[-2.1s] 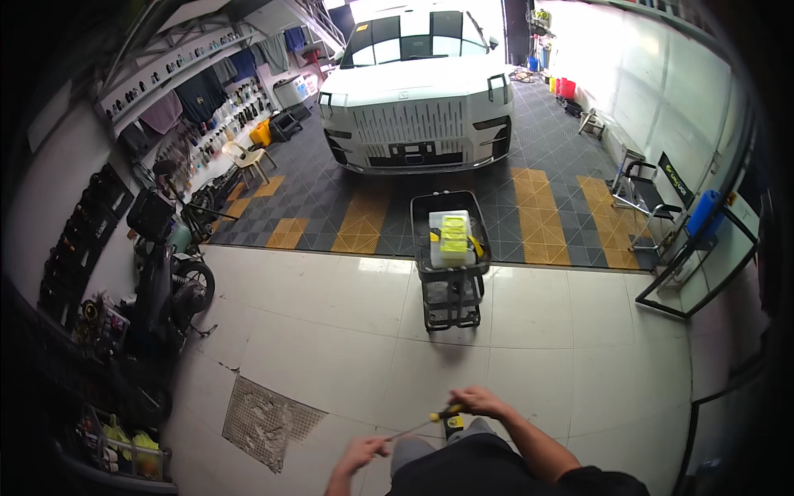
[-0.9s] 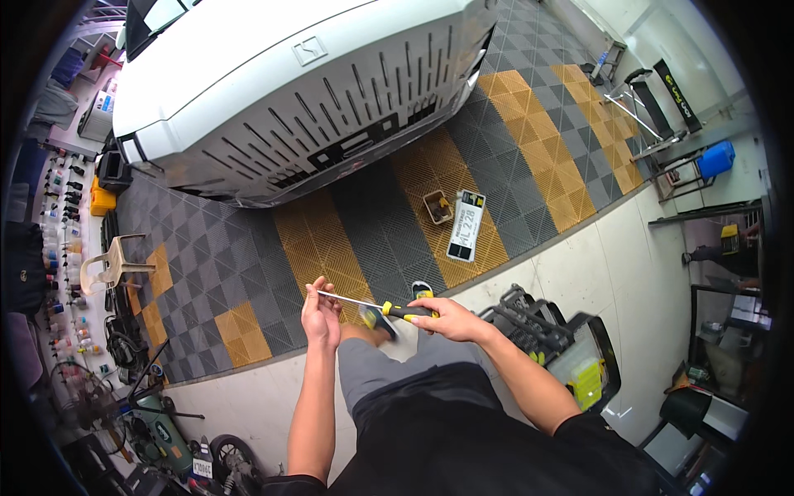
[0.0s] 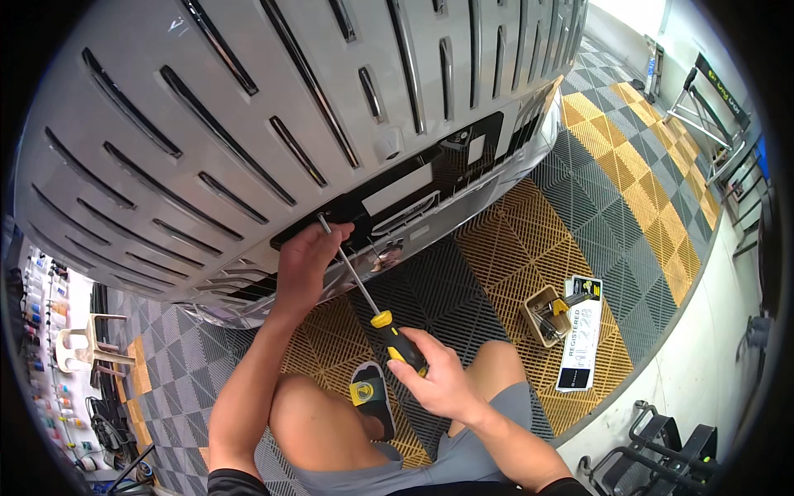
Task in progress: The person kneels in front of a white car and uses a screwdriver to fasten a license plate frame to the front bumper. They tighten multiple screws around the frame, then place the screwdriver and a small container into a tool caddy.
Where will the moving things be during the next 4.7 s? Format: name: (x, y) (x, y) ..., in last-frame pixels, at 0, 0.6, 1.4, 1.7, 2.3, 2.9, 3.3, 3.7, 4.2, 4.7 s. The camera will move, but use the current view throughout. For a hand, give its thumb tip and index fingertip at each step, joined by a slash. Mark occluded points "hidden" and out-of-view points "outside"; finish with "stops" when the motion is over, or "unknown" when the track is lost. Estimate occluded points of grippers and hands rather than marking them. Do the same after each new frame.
yellow and black screwdriver: (380, 317) (377, 300) (367, 296) (359, 298) (372, 309) (375, 304) (358, 321) (374, 319) (370, 326) (377, 322)
left hand: (339, 231)/(348, 227) (326, 206)/(345, 215) (341, 228)/(352, 231) (331, 222)/(341, 229) (387, 291)/(393, 297) (391, 301)/(409, 267) (359, 328)/(395, 290) (362, 291)/(381, 299) (353, 282)/(361, 304) (342, 258)/(348, 279)
right hand: (391, 363)/(399, 332) (383, 356)/(401, 325) (369, 349)/(378, 319) (385, 362)/(358, 329) (399, 354)/(390, 339) (426, 334)/(402, 352) (366, 377)/(372, 350) (456, 373)/(367, 358) (407, 396)/(385, 360) (434, 375)/(391, 356)

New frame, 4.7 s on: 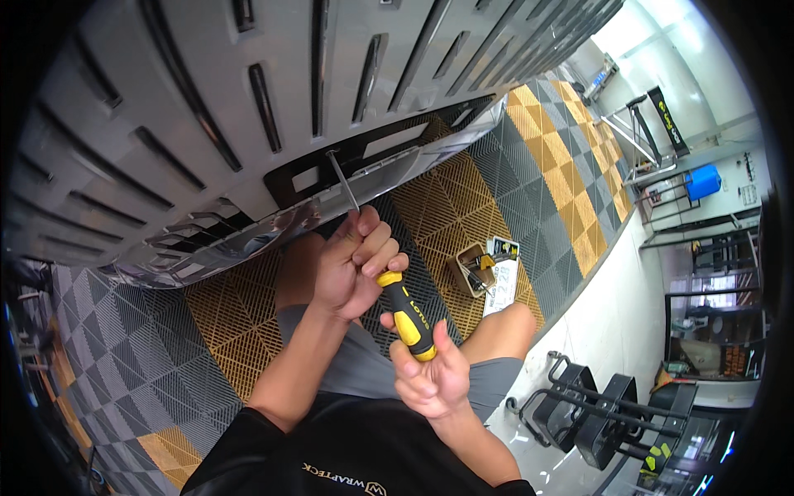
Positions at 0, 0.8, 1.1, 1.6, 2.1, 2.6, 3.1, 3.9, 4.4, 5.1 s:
yellow and black screwdriver: (388, 277) (393, 271) (391, 268) (388, 267) (397, 265) (396, 263) (395, 269) (388, 269) (386, 268) (412, 276)
left hand: (352, 210)/(361, 233) (346, 195)/(355, 211) (344, 192)/(353, 210) (338, 181)/(346, 196) (336, 169)/(345, 187) (331, 162)/(338, 176) (328, 158)/(337, 172) (305, 195)/(294, 176) (281, 202)/(257, 176) (308, 147)/(322, 145)
right hand: (440, 324)/(394, 311) (442, 333)/(423, 301) (449, 315)/(400, 308) (399, 333)/(404, 297) (415, 329)/(455, 295) (427, 327)/(439, 281) (410, 349)/(464, 285) (424, 318)/(413, 284) (420, 316)/(405, 286) (416, 322)/(444, 291)

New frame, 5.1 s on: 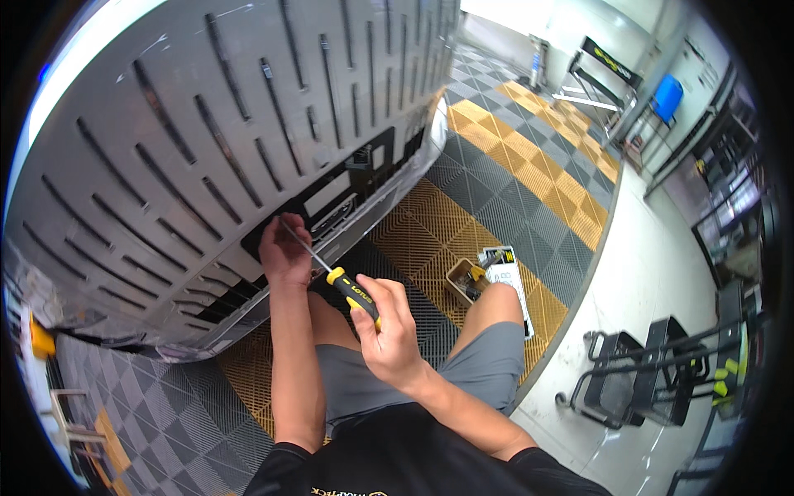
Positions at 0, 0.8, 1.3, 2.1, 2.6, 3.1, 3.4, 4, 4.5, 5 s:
yellow and black screwdriver: (335, 274) (450, 263) (459, 274) (462, 273) (462, 275) (456, 270) (452, 271) (456, 272) (464, 279) (464, 277)
small metal screw: (282, 219) hidden hidden hidden hidden (267, 217) (270, 215) (276, 211) (264, 220) (268, 217)
left hand: (272, 220)/(280, 216) (243, 222)/(252, 212) (244, 222)/(258, 219) (242, 221)/(249, 215) (260, 215)/(258, 218) (257, 225)/(259, 221) (273, 212)/(263, 221) (267, 211)/(268, 214) (262, 223)/(272, 219) (262, 219)/(271, 217)
right hand: (354, 310)/(362, 279) (464, 291)/(469, 279) (478, 286)/(476, 279) (484, 282)/(479, 277) (484, 282)/(480, 277) (479, 277)/(475, 273) (476, 277)/(471, 273) (480, 278)/(476, 275) (486, 285)/(481, 282) (487, 283)/(482, 280)

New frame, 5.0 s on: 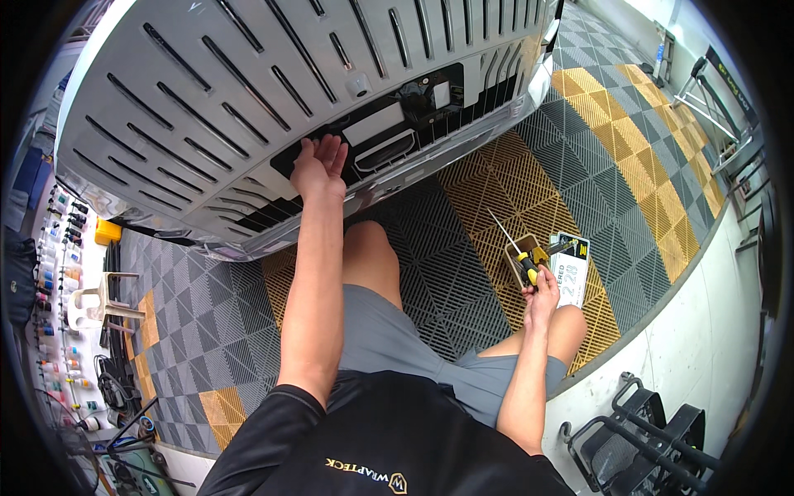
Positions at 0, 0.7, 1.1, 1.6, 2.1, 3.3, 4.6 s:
yellow and black screwdriver: (521, 255) (519, 253) (518, 252) (520, 254) (519, 253) (544, 272) (474, 192)
left hand: (305, 141)/(316, 141) (304, 144)/(317, 142) (300, 142)/(312, 137) (303, 139)/(313, 141) (303, 140)/(312, 143) (501, 193)/(526, 202) (445, 128)/(456, 133)

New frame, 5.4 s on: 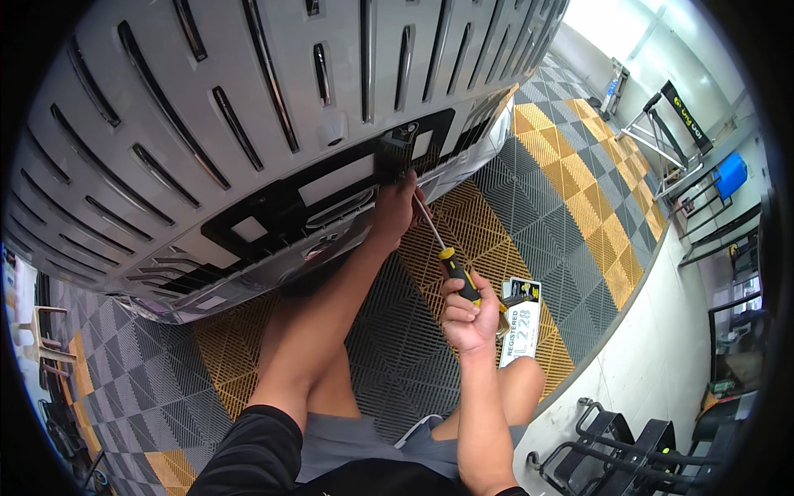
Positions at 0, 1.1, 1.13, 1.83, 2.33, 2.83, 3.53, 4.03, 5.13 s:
left hand: (413, 174)/(421, 198) (443, 243)/(455, 244) (444, 244)/(454, 245) (456, 245)/(464, 240) (461, 238)/(462, 241) (435, 207)/(445, 238) (437, 210)/(450, 238) (460, 217)/(469, 238) (447, 213)/(463, 237)
right hand: (475, 274)/(444, 263) (480, 284)/(464, 277) (473, 287)/(473, 272) (455, 305)/(471, 278) (509, 289)/(475, 296) (502, 293)/(461, 304) (503, 293)/(466, 306) (476, 304)/(470, 297) (492, 296)/(474, 298)

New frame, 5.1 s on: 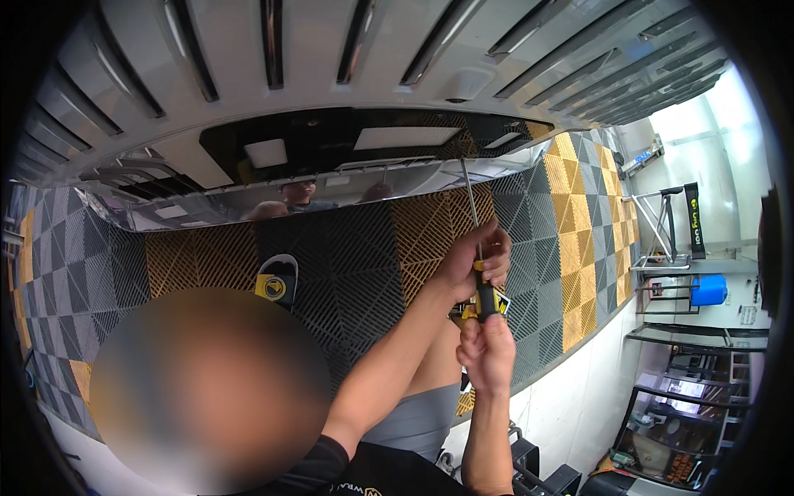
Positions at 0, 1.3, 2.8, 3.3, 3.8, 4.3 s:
left hand: (490, 218)/(496, 251) (490, 205)/(504, 222) (464, 182)/(482, 186) (461, 174)/(477, 181) (460, 171)/(472, 178) (460, 168)/(472, 176)
right hand: (493, 316)/(474, 309) (485, 327)/(512, 295) (492, 325)/(494, 295) (511, 317)/(506, 298) (505, 322)/(488, 292) (499, 319)/(497, 299)

